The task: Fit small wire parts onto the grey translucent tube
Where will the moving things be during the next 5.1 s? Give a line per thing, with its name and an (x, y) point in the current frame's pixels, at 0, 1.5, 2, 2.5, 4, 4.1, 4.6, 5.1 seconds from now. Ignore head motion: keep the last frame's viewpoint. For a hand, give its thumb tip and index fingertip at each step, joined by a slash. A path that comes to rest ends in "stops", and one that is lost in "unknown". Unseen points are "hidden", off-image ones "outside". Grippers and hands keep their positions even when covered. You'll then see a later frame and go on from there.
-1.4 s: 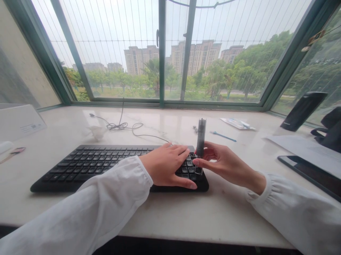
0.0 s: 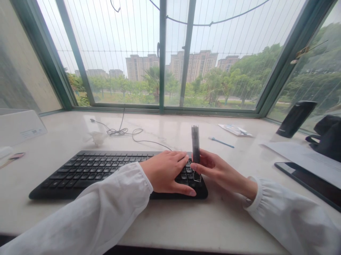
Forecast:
right hand: (192, 166)/(183, 155) (192, 168)/(188, 161) (192, 168)/(186, 160) (192, 160)/(190, 161) (191, 161)/(186, 156) (191, 161)/(187, 157) (191, 161)/(186, 156) (191, 165)/(187, 160)

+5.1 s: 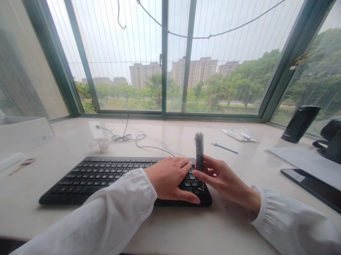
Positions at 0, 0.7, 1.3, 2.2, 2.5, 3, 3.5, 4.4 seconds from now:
left hand: (201, 206)/(195, 164) (201, 205)/(194, 165) (200, 203)/(195, 165) (196, 173)/(200, 180) (198, 177)/(197, 176) (200, 177)/(201, 174) (198, 185)/(204, 176) (201, 177)/(199, 177)
right hand: (194, 172)/(190, 166) (196, 166)/(188, 163) (197, 165)/(200, 170) (196, 167)/(196, 169) (196, 167)/(195, 167) (195, 169)/(194, 168) (195, 170)/(195, 166) (194, 169)/(196, 163)

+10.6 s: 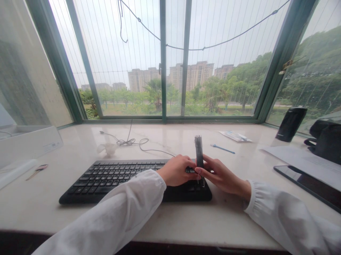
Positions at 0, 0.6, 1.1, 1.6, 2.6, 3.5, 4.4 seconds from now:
left hand: (202, 178)/(199, 177) (201, 181)/(199, 175) (202, 180)/(200, 176) (198, 178)/(198, 177) (162, 191)/(169, 186) (186, 163)/(181, 166) (207, 176)/(203, 178)
right hand: (194, 169)/(193, 167) (195, 169)/(196, 168) (195, 170)/(195, 168) (196, 170)/(195, 168) (197, 170)/(201, 170) (198, 172)/(192, 168) (197, 172)/(199, 170)

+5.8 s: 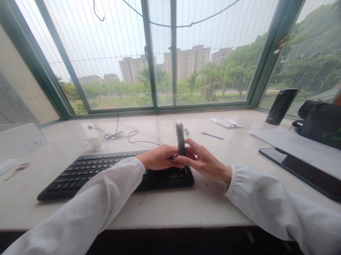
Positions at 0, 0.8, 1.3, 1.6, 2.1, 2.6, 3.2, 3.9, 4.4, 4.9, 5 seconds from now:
left hand: (184, 168)/(194, 161) (183, 168)/(194, 161) (181, 173)/(191, 164) (179, 190)/(187, 159) (180, 194)/(184, 159) (180, 194)/(182, 154) (179, 194)/(185, 158) (171, 191)/(176, 147) (171, 193)/(177, 149) (187, 168)/(180, 157) (187, 154)/(182, 155)
right hand: (178, 158)/(179, 151) (178, 160)/(179, 151) (179, 160)/(180, 154) (180, 159)/(179, 151) (178, 157)/(178, 149) (178, 155)/(180, 147) (178, 158)/(179, 148) (178, 156)/(182, 146) (178, 156)/(178, 151) (179, 158)/(182, 155) (179, 159)/(185, 158)

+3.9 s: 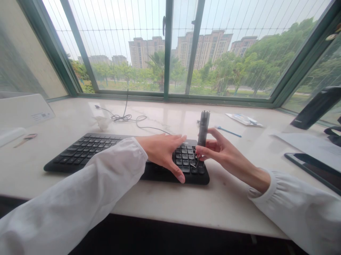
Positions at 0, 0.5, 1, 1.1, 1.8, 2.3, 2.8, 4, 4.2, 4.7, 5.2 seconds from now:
grey translucent tube with wire prongs: (203, 131) (202, 131) (201, 131) (200, 130) (190, 133) stops
small silvery wire part: (198, 122) (198, 122) (198, 122) (198, 122) (198, 122) (198, 121) (196, 116) stops
small dark grey part: (200, 125) (200, 125) (200, 125) (200, 125) (200, 125) (200, 125) (200, 125) (200, 125) (200, 124) (200, 116) (197, 116)
left hand: (185, 184)/(189, 138) (184, 186)/(191, 140) (208, 162)/(196, 149) (211, 147)/(199, 147) (200, 137)/(190, 148) (200, 137)/(189, 149) (199, 138)/(189, 149) stops
right hand: (197, 147)/(199, 136) (197, 147)/(194, 142) (197, 150)/(198, 147) (197, 150)/(201, 150) (202, 117)/(202, 117) (196, 122)/(197, 121) (196, 115)/(196, 115) (196, 114)/(196, 112) (201, 123)/(198, 119) (199, 120)/(198, 116) (197, 120)/(196, 117)

